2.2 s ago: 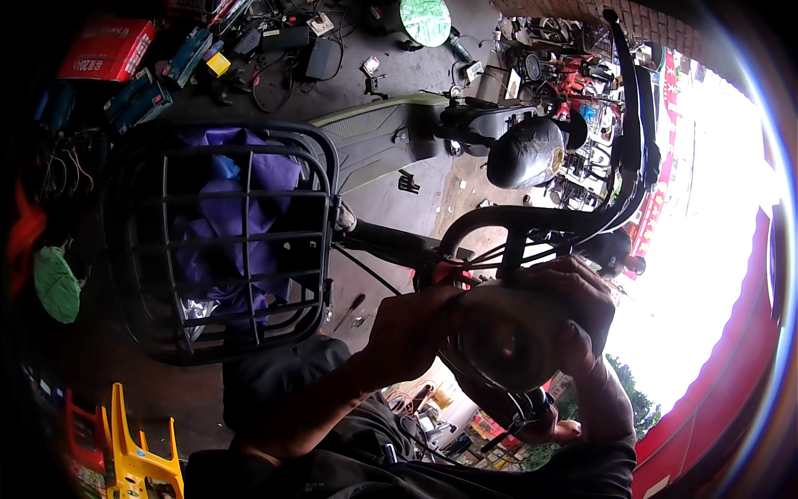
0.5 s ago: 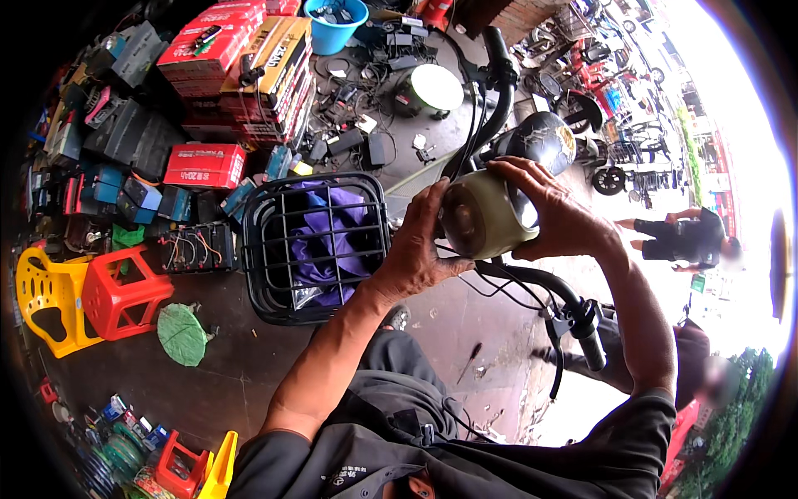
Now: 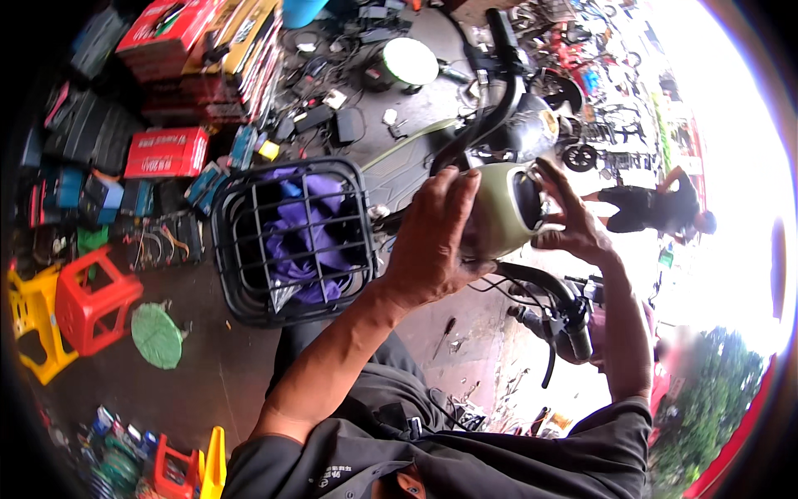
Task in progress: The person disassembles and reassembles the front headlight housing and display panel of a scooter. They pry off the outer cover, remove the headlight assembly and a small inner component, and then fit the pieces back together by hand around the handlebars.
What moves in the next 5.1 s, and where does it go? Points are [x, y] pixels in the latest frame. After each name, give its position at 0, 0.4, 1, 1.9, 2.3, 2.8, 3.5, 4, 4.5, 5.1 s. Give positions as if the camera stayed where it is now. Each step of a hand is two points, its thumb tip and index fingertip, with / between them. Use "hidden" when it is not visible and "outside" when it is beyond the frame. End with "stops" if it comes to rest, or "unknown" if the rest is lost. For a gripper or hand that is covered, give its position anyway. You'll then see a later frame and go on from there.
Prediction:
pale green headlight cover: [504, 210] [490, 207] [394, 174] [391, 156] [403, 153] [426, 142] [461, 152] [483, 170] [454, 150] [493, 227]
round headlight with white back: [471, 227] [456, 227] [405, 205] [409, 198] [418, 195] [435, 193] [470, 207] [474, 226] [470, 217] [484, 207]
left hand: [479, 263]/[470, 171] [469, 255]/[469, 170] [379, 233]/[374, 168] [360, 218]/[380, 158] [371, 212]/[391, 149] [394, 200]/[407, 147] [459, 202]/[438, 132] [477, 216]/[440, 139] [448, 223]/[401, 102] [464, 297]/[458, 166]
right hand: [533, 237]/[536, 161] [534, 196]/[528, 188] [466, 302]/[486, 266] [417, 248]/[441, 201] [418, 244]/[442, 194] [434, 247]/[466, 199] [454, 241]/[476, 202] [453, 243]/[488, 190] [522, 216]/[482, 193] [521, 198]/[485, 184]

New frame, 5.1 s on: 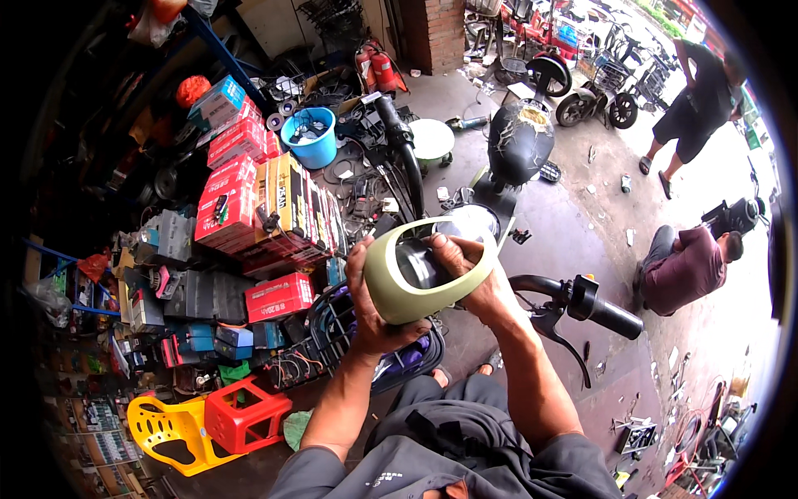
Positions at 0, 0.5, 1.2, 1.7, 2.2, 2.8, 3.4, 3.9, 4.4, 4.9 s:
pale green headlight cover: [424, 272] [404, 249] [401, 251] [397, 252] [380, 254] [395, 245] [402, 246] [450, 256] stops
round headlight with white back: [421, 259] [415, 295] [411, 296] [409, 286] [403, 286] [406, 287] [405, 288] [427, 273] [454, 261] [455, 258]
left hand: [431, 330]/[368, 252] [396, 301]/[371, 250] [394, 297]/[376, 250] [386, 297]/[378, 248] [363, 296]/[372, 257] [371, 297]/[364, 244] [382, 294]/[372, 239] [458, 312]/[387, 238] [476, 294]/[395, 230] [475, 307]/[400, 225]
right hand: [433, 239]/[427, 240] [427, 314]/[427, 278] [410, 334]/[420, 282] [402, 321]/[421, 278] [399, 308]/[412, 265] [399, 321]/[407, 258] [406, 296]/[403, 256] [471, 287]/[446, 260] [491, 269]/[453, 250] [491, 266]/[454, 248]

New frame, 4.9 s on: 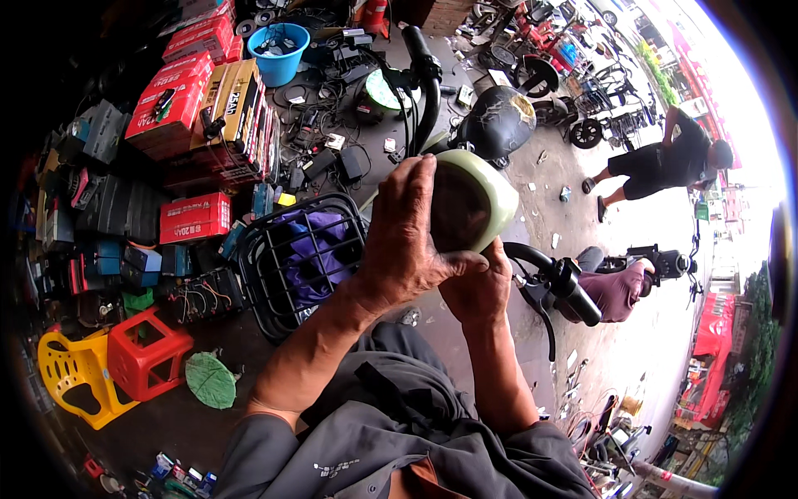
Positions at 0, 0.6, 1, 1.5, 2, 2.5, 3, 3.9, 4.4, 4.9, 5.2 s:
pale green headlight cover: [474, 200] [472, 214] [428, 154] [482, 198] [458, 171] [456, 173] [466, 184] [458, 179] [463, 175] [464, 181] [454, 176]
round headlight with white back: [458, 207] [443, 228] [456, 212] [431, 190] [436, 213] [414, 199] [438, 199] [450, 205] [452, 210] [450, 216] [437, 203]
left hand: [472, 262]/[431, 154] [462, 274]/[433, 171] [411, 253]/[355, 128] [444, 261]/[427, 138] [432, 230]/[419, 153] [460, 244]/[398, 154] [466, 239]/[414, 156] [397, 145]/[420, 168] [414, 130]/[431, 149] [423, 134]/[434, 148] [406, 117]/[428, 131]
right hand: [493, 226]/[460, 197] [487, 235]/[452, 206] [503, 214]/[455, 199] [509, 204]/[448, 207] [420, 267]/[458, 180] [473, 209]/[456, 174] [485, 225]/[462, 181] [511, 191]/[471, 171] [521, 182]/[474, 169] [524, 187]/[476, 170] [494, 194]/[468, 168]

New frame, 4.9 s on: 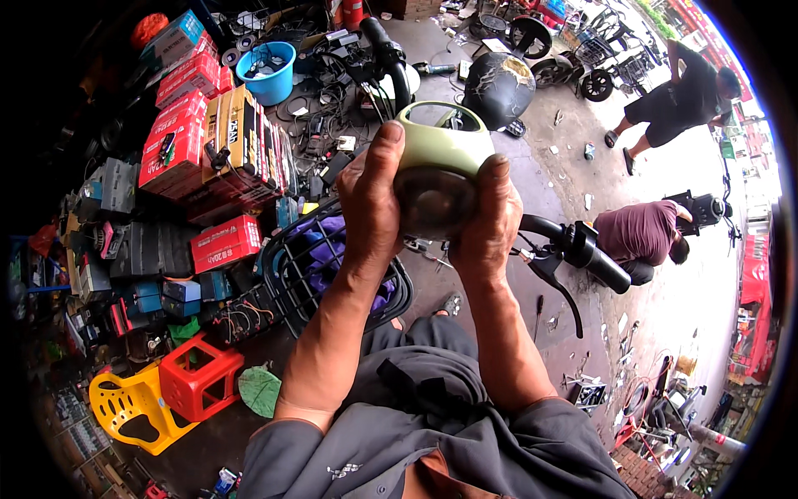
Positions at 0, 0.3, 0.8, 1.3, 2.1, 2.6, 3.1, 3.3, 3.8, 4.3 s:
pale green headlight cover: [440, 162] [429, 159] [370, 196] [325, 209] [321, 192] [344, 203] [353, 198] [359, 198] [344, 194] [339, 187]
round headlight with white back: [434, 201] [416, 191] [355, 212] [347, 221] [346, 212] [368, 218] [378, 214] [385, 217] [368, 209] [366, 206]
left hand: [382, 126]/[406, 135] [363, 114]/[397, 119] [286, 205]/[334, 188] [303, 244]/[310, 193] [283, 213]/[326, 175] [331, 232]/[325, 189] [346, 228]/[331, 191] [352, 233]/[332, 195] [330, 224]/[317, 179] [318, 226]/[316, 181]
right hand: [503, 155]/[456, 147] [467, 170]/[445, 147] [370, 272]/[390, 233] [396, 277]/[398, 259] [392, 241]/[381, 225] [408, 234]/[396, 220] [406, 235]/[399, 216] [407, 235]/[399, 216] [407, 206]/[398, 202] [409, 214]/[399, 209]

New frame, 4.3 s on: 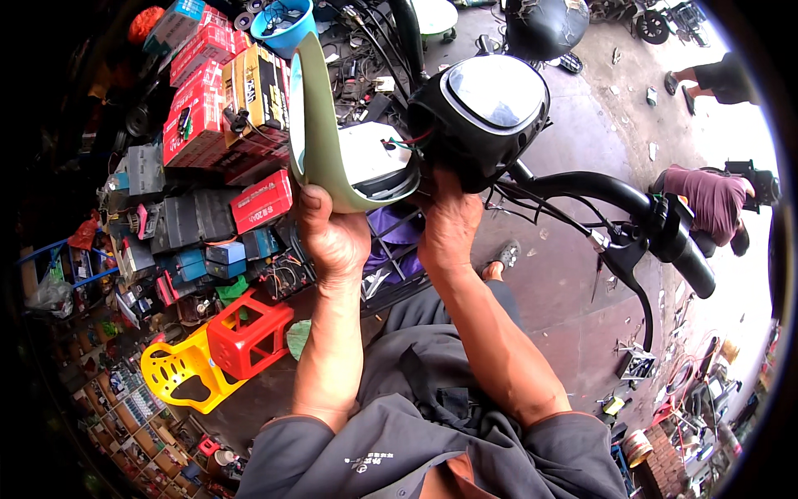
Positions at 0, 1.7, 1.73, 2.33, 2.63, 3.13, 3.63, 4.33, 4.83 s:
pale green headlight cover: [333, 140] [402, 133] [407, 133] [468, 117] [474, 115] [478, 120] [473, 121] [472, 128] [468, 129]
round headlight with white back: [373, 158] [386, 159] [391, 159] hidden hidden hidden hidden hidden hidden
left hand: [298, 197]/[311, 135] [409, 201]/[333, 135] [420, 200]/[338, 133] [490, 169]/[391, 99] [496, 171]/[399, 96] [509, 185]/[413, 89] [459, 109]/[410, 89] [444, 80]/[441, 100] [441, 68]/[441, 99]
right hand: [439, 163]/[428, 156] [442, 237]/[449, 226] [441, 238]/[449, 226] [544, 52]/[549, 41] [508, 66]/[509, 86] [516, 74]/[502, 83] stops

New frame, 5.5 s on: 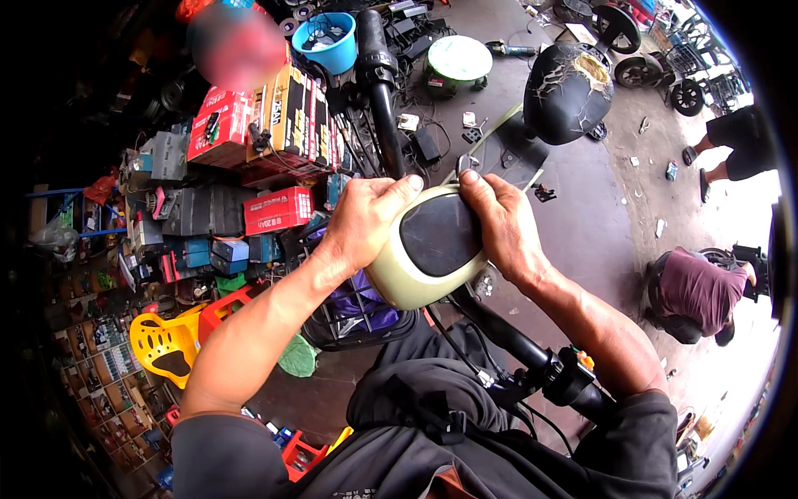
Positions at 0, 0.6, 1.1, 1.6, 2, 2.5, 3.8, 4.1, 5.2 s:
pale green headlight cover: [428, 248] [420, 234] [430, 248] [429, 217] [420, 226] [429, 213] [433, 211] [456, 200] [474, 242]
round headlight with white back: hidden hidden hidden hidden [373, 252] [381, 237] [400, 233] [425, 218] [448, 256]
black scooter handlebars with display: [440, 233] [436, 219] [443, 239] [438, 208] [439, 212] [449, 201] [452, 208] [478, 190] [484, 224]
left hand: [413, 179]/[419, 206] [386, 161]/[399, 186] [250, 255]/[252, 198] [244, 315]/[226, 263] [300, 292]/[294, 240] [403, 282]/[362, 242] [438, 285]/[362, 232] [289, 254]/[285, 235] [410, 220]/[425, 226]
right hand: [468, 171]/[462, 197] [462, 158]/[454, 184] [460, 168]/[450, 182] [465, 157]/[456, 175] [469, 151]/[459, 171] [468, 149]/[459, 171] [477, 139]/[466, 153] [494, 139]/[484, 158] [517, 170]/[515, 197]

